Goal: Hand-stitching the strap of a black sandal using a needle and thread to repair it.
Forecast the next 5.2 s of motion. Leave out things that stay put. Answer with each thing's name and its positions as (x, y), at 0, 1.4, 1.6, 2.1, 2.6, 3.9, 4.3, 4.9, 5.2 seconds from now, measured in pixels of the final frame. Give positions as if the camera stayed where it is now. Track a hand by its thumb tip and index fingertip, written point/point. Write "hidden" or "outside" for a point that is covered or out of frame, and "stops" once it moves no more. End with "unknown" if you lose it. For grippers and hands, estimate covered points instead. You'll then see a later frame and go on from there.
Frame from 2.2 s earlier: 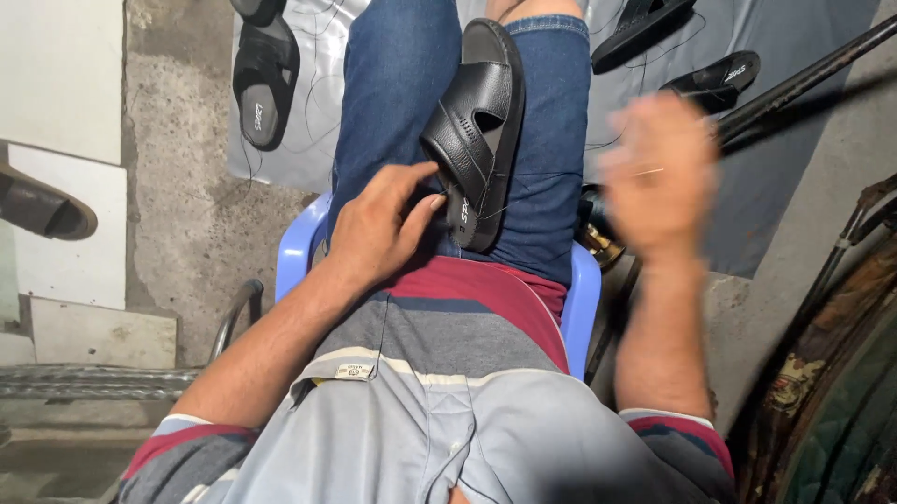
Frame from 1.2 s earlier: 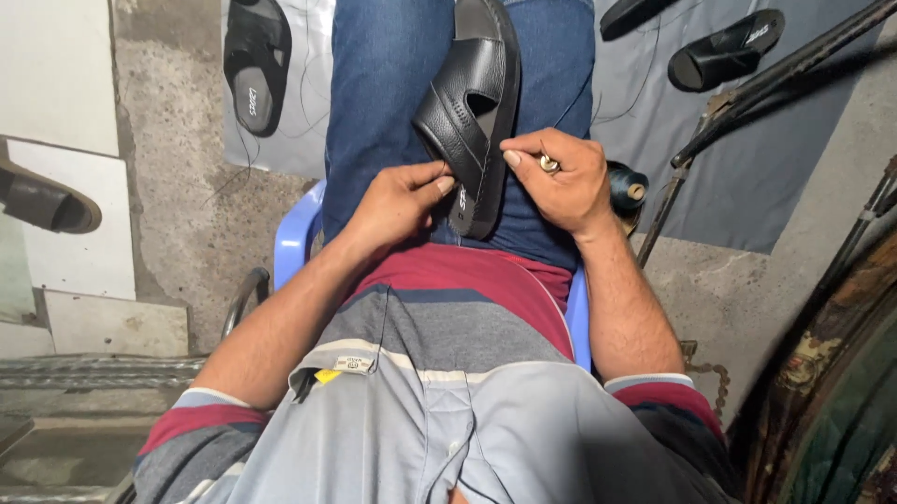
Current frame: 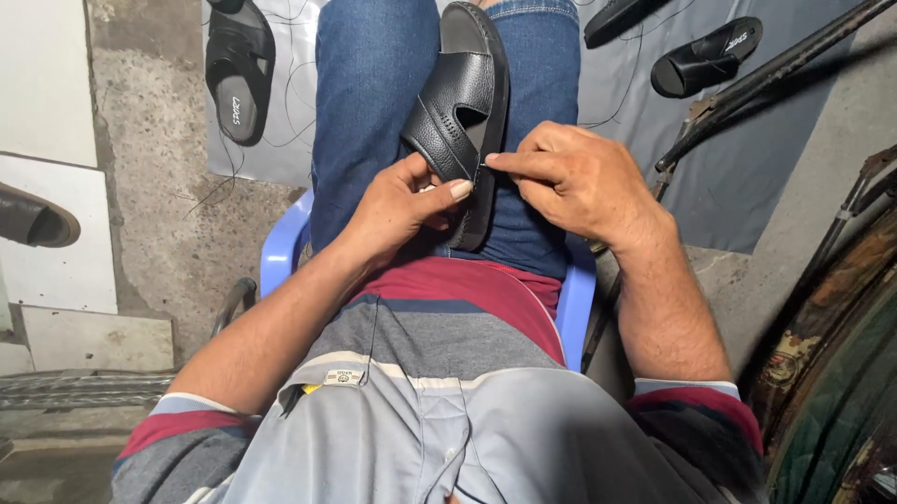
brass-tipped stitching awl: (493, 165) (487, 163) (493, 166) (489, 167) (558, 153) hidden (542, 168) stops
left hand: (466, 186)/(456, 179) (462, 192)/(460, 185) (410, 216)/(415, 209) (434, 190)/(422, 173) (434, 186)/(416, 180) (450, 216)/(455, 205) (420, 217)/(420, 211) (442, 197)/(445, 182) (428, 201)/(439, 183)
right hand: (517, 171)/(494, 163) (489, 164)/(488, 164) (496, 164)/(491, 160) (493, 171)/(485, 162) (581, 171)/(539, 141) unknown

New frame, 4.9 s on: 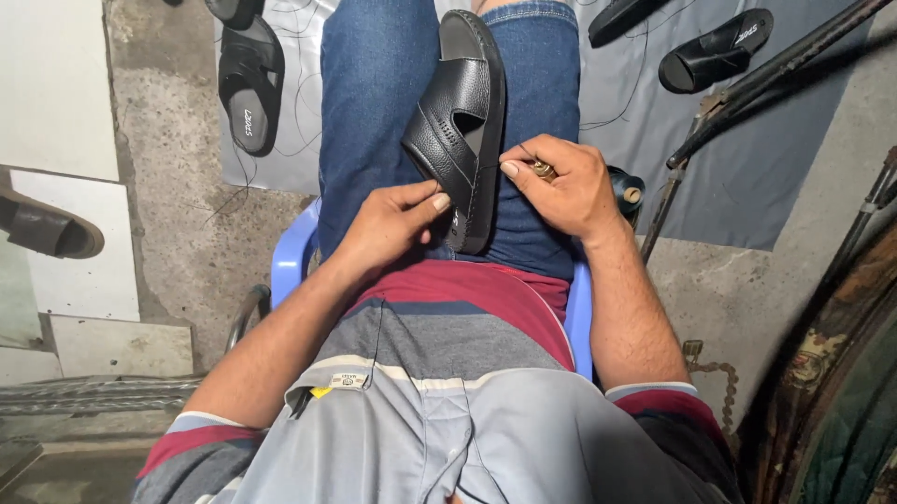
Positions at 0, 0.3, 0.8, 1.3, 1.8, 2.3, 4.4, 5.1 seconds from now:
brass-tipped stitching awl: (541, 168) (541, 168) (492, 168) (489, 165) (490, 164) (492, 164) hidden (536, 143)
left hand: (444, 200)/(447, 185) (429, 204)/(440, 186) (392, 203)/(396, 167) (464, 192)/(460, 186) (466, 197)/(465, 191) (406, 207)/(411, 203) (455, 212)/(458, 196) (365, 227)/(378, 209)
right hand: (506, 159)/(505, 157) (508, 166)/(506, 152) (514, 174)/(490, 163) (518, 168)/(489, 159) (485, 170)/(488, 166) (495, 168)/(486, 161) unknown

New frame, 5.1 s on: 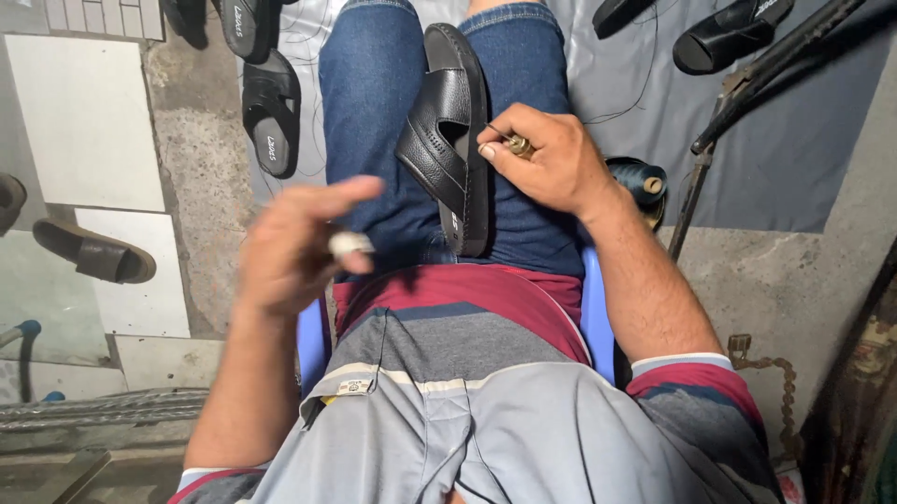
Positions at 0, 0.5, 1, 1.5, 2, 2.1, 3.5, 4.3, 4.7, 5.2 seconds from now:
black leather cross-strap sandal: (447, 137) (448, 134) (456, 133) (447, 139) (477, 121) (482, 122) (476, 122) (444, 152) (449, 142) (444, 141)
brass-tipped stitching awl: (516, 144) (527, 154) (546, 156) (527, 213) (544, 273) (545, 275) (548, 237) (518, 258) (496, 252) (483, 176)
left hand: (353, 238)/(366, 220) (444, 208)/(443, 186) (449, 191)/(448, 180) (442, 167)/(447, 180) (389, 211)/(418, 211) (362, 217)/(399, 228) (277, 242)/(269, 208) (447, 229)/(446, 195) (478, 202)/(454, 190) (469, 202)/(457, 189)
right hand: (485, 149)/(481, 138) (486, 153)/(484, 150) (506, 154)/(504, 147) (488, 224)/(499, 165) (532, 235)/(523, 193) (538, 235)/(526, 196) (512, 240)/(528, 179) (494, 266)/(491, 232) (505, 285)/(493, 252) (503, 192)/(482, 174)

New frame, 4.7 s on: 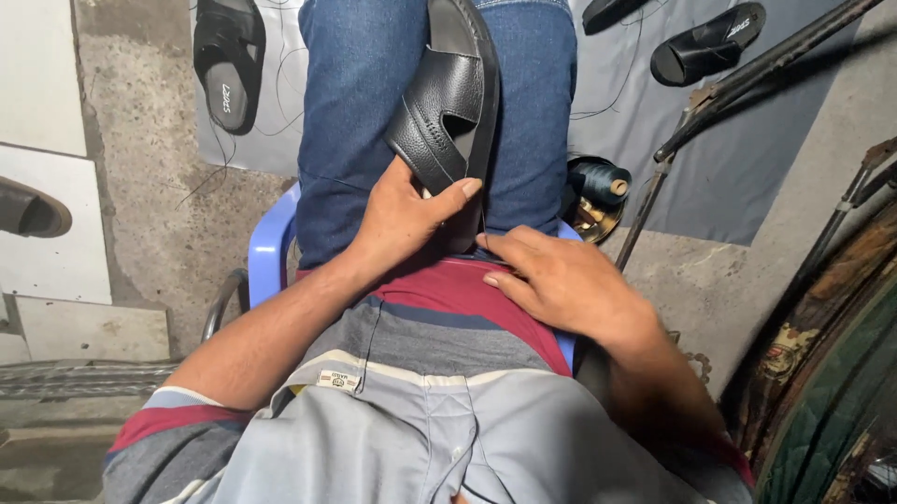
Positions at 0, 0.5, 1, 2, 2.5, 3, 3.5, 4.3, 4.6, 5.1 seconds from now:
brass-tipped stitching awl: (485, 241) (483, 161) (477, 166) (479, 164) stops
left hand: (471, 187)/(444, 172) (462, 187)/(449, 171) (455, 188)/(447, 173) (454, 188)/(449, 180) (457, 195)/(453, 185) (443, 197)/(447, 191) (450, 196)/(454, 189) (399, 205)/(408, 200) (433, 189)/(411, 177) (440, 195)/(411, 185)
right hand: (492, 275)/(482, 241) (503, 180)/(483, 159) (509, 172)/(478, 162) (512, 173)/(479, 161) (500, 176)/(475, 163) (505, 181)/(478, 167) (500, 173)/(477, 166) (490, 168)/(483, 165) (485, 173)/(479, 167) (511, 181)/(485, 166)

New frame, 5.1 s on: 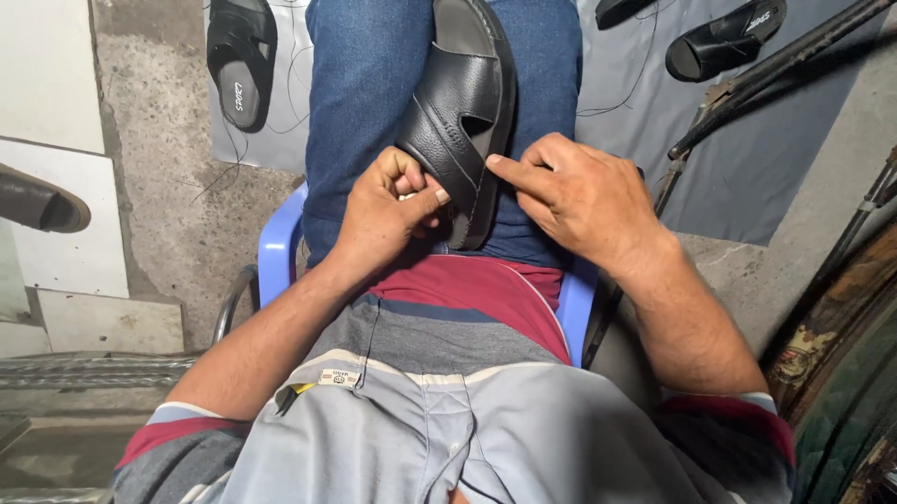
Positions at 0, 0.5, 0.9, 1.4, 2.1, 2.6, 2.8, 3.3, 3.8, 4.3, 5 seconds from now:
black leather cross-strap sandal: (461, 120) (460, 119) (462, 119) (471, 127) (490, 117) (462, 103) (456, 97) (475, 120) (476, 116) (480, 109) (471, 121)
brass-tipped stitching awl: (495, 168) (493, 169) (495, 172) (567, 165) (598, 175) (557, 146) (542, 134) (612, 157) (583, 161) (536, 183) (595, 182)
thin black stitching thread: hidden hidden hidden (525, 182) hidden hidden hidden hidden hidden hidden (505, 191)
left hand: (451, 194)/(421, 184) (454, 183)/(427, 180) (444, 197)/(431, 191) (466, 204)/(456, 167) (513, 171)/(517, 160) (485, 158)/(488, 150) (478, 160)/(481, 146) (486, 169)/(494, 155) (460, 158)/(481, 134) (491, 178)/(507, 157) (456, 205)/(468, 199)
right hand: (522, 180)/(496, 165) (496, 175)/(492, 170) (505, 181)/(493, 170) (601, 190)/(563, 152) (548, 191)/(551, 133) (508, 143)/(508, 104) (494, 124)/(491, 114) (562, 140)/(558, 134) (546, 156)/(558, 132) (497, 187)/(498, 187) (556, 207)/(556, 203)

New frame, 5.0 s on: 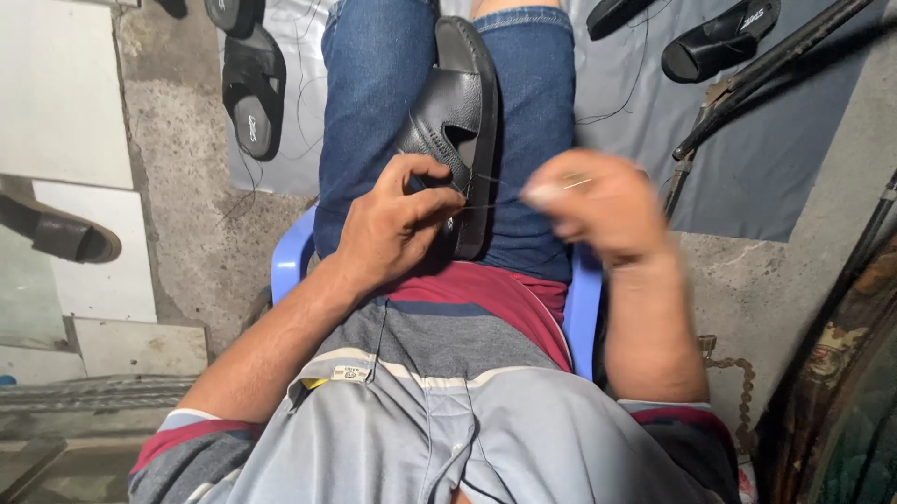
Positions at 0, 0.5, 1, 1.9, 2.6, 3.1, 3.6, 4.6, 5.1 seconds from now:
black leather cross-strap sandal: (454, 133) (451, 137) (451, 137) (454, 128) (520, 129) (642, 191) (640, 192) (472, 155) (461, 152)
brass-tipped stitching awl: (575, 182) (596, 183) (525, 174) (532, 181) (581, 232) (731, 261) (733, 254) (508, 237) (510, 236)
left hand: (446, 214)/(456, 207) (416, 214)/(415, 188) (283, 256)/(313, 268) (444, 189)/(448, 186) (440, 218)/(414, 150) (584, 274)/(581, 166) (586, 290)/(584, 179) (237, 211)/(246, 215) (450, 236)/(441, 196)
right hand: (539, 208)/(539, 205) (577, 158)/(584, 136) (500, 171)/(500, 164) (495, 170)/(492, 165) (535, 225)/(553, 181) (690, 235)/(749, 187) (691, 227)/(749, 186) (467, 247)/(503, 206) (469, 249)/(495, 200)

